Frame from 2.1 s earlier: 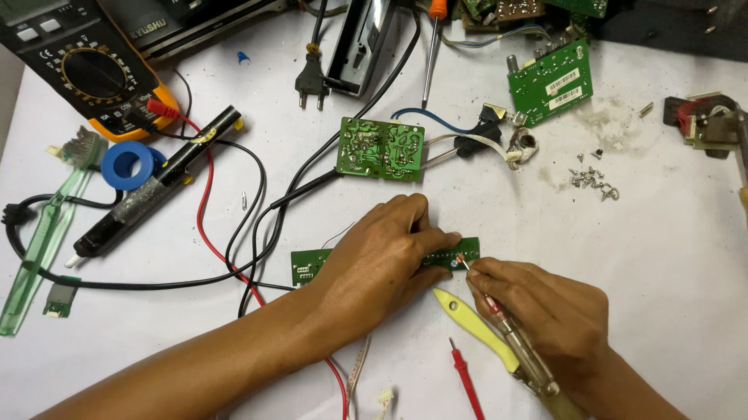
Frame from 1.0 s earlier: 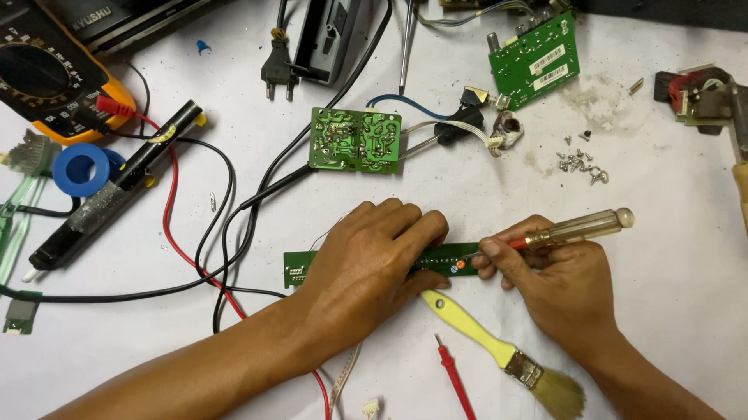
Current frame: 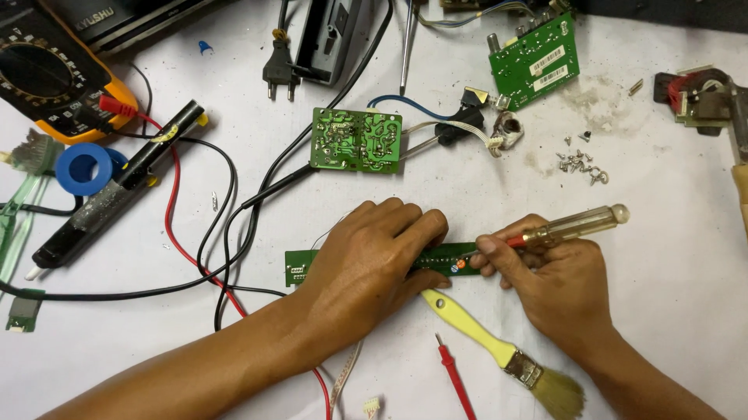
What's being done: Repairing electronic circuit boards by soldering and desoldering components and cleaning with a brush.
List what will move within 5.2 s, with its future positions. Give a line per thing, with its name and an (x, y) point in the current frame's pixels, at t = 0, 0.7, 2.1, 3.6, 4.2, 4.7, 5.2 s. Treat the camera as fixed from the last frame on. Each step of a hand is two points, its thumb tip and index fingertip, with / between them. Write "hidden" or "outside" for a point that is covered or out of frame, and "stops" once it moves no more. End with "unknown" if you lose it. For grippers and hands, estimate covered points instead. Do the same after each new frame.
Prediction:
clear-handled tester screwdriver: (546, 234) (543, 236) (569, 226) (604, 238) (492, 191) (491, 193) (489, 204)
left hand: (444, 284)/(431, 242) (443, 283)/(430, 243) (444, 284)/(435, 242) (377, 273)/(389, 262) (385, 274)/(388, 262) stops
right hand: (482, 239)/(481, 250) (479, 243)/(484, 253) (508, 228)/(505, 240) (534, 239)/(542, 246) (444, 223)/(462, 238) (441, 225)/(455, 237) (440, 239)/(455, 247)

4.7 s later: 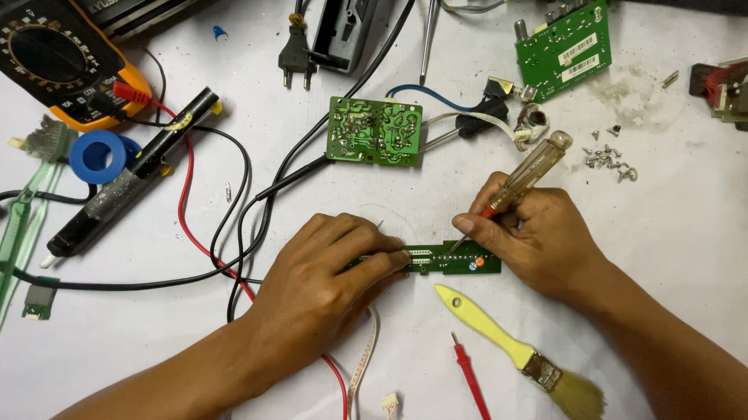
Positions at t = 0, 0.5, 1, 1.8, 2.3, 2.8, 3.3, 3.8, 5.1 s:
clear-handled tester screwdriver: (512, 189) (510, 200) (516, 195) (515, 197) (510, 200) stops
right hand: (459, 221)/(473, 234) (457, 236)/(472, 243) (462, 225)/(477, 238) (459, 226)/(475, 238) (453, 223)/(470, 240) (456, 230)/(469, 239) (452, 236)/(468, 238) (454, 234)/(462, 240) (454, 229)/(466, 244)

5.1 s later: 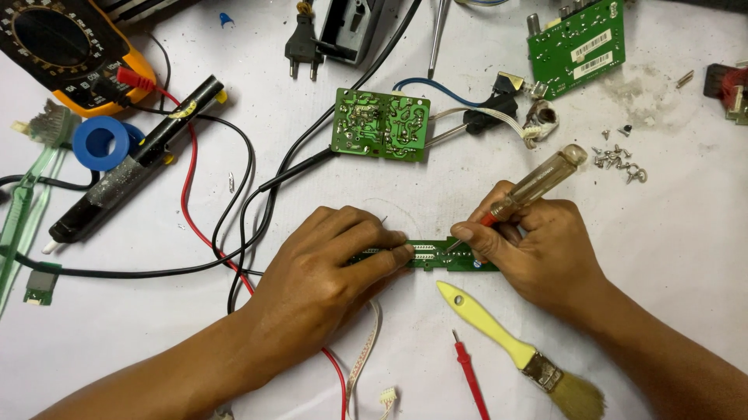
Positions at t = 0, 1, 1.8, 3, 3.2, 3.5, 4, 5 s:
clear-handled tester screwdriver: (517, 201) (507, 213) (522, 201) (529, 209) (529, 213) (554, 190) (538, 203) (534, 207)
right hand: (459, 226)/(470, 241) (457, 249)/(471, 281) (467, 223)/(467, 259) (467, 231)/(471, 252) (466, 237)/(470, 244) (496, 204)/(497, 226) (479, 225)/(485, 255) (474, 232)/(484, 251)

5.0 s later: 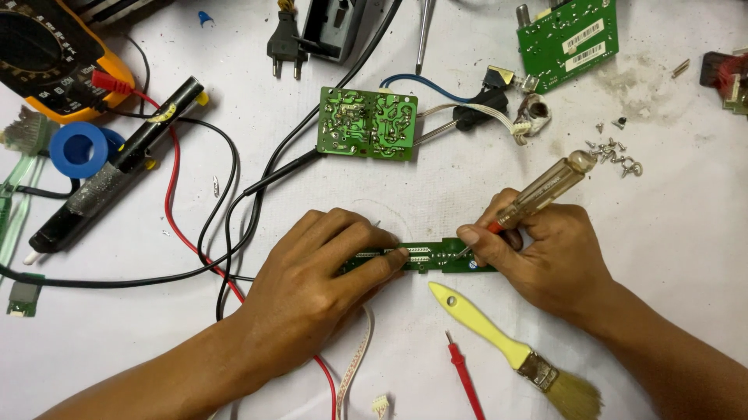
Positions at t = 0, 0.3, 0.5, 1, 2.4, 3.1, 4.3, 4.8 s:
clear-handled tester screwdriver: (526, 204) (533, 203) (528, 206) (533, 201) (530, 195) (520, 181) (541, 160) (531, 159)
left hand: (391, 262)/(402, 254) (393, 264)/(401, 254) (394, 264)/(402, 254) (395, 264)/(401, 254) (394, 264)/(402, 251) (392, 262)/(401, 251) (396, 263)/(401, 253) (384, 257)/(454, 246)
right hand: (465, 231)/(477, 250) (471, 229)/(477, 246) (467, 233)/(474, 243) (473, 226)/(477, 249) (470, 217)/(477, 252) (472, 211)/(477, 238) (498, 191)/(491, 210) (498, 187)/(492, 204)

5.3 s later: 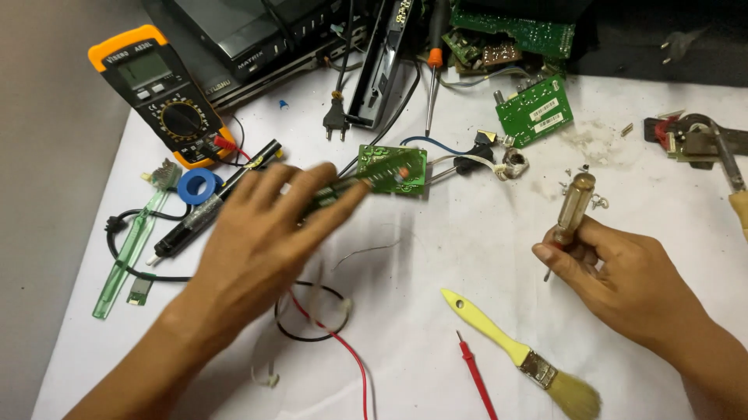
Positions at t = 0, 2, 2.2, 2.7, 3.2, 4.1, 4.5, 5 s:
clear-handled tester screwdriver: (567, 224) (436, 172) (415, 183) (509, 265) (493, 278) (495, 279) (596, 274) (571, 296)
long narrow green circuit board: (348, 187) (307, 200) stops
rectangular green circuit board with white lead: (393, 173) (405, 178) (405, 177) (479, 257) (476, 259) (478, 260) (477, 258) (471, 255)
right hand: (547, 255)/(551, 253) (416, 216)/(434, 143) (413, 213)/(423, 142) (490, 296)/(498, 226) (478, 298)/(495, 231) (482, 293)/(498, 231) (569, 275)/(540, 256) (540, 295)/(545, 278)

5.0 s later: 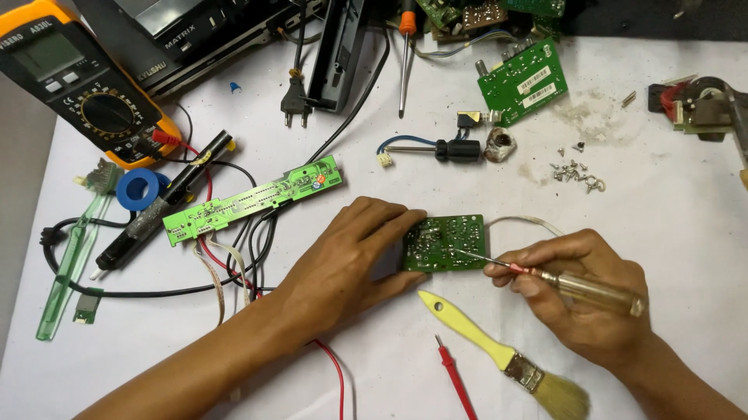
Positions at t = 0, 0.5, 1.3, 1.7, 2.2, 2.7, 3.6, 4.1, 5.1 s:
clear-handled tester screwdriver: (555, 281) (508, 312) (497, 309) (500, 309) (500, 306) (495, 307) (499, 312) (494, 312) (490, 311)
rectangular green circuit board with white lead: (444, 243) (428, 239) stops
left hand: (424, 275)/(424, 212) (407, 268)/(404, 206) stops
right hand: (522, 282)/(527, 262) (472, 312)/(481, 294) (470, 313)/(467, 294) (467, 305)/(463, 289) (470, 301)/(464, 285) (462, 303)/(460, 289) (465, 305)/(461, 291) (460, 304)/(458, 290) (458, 307)/(457, 289)

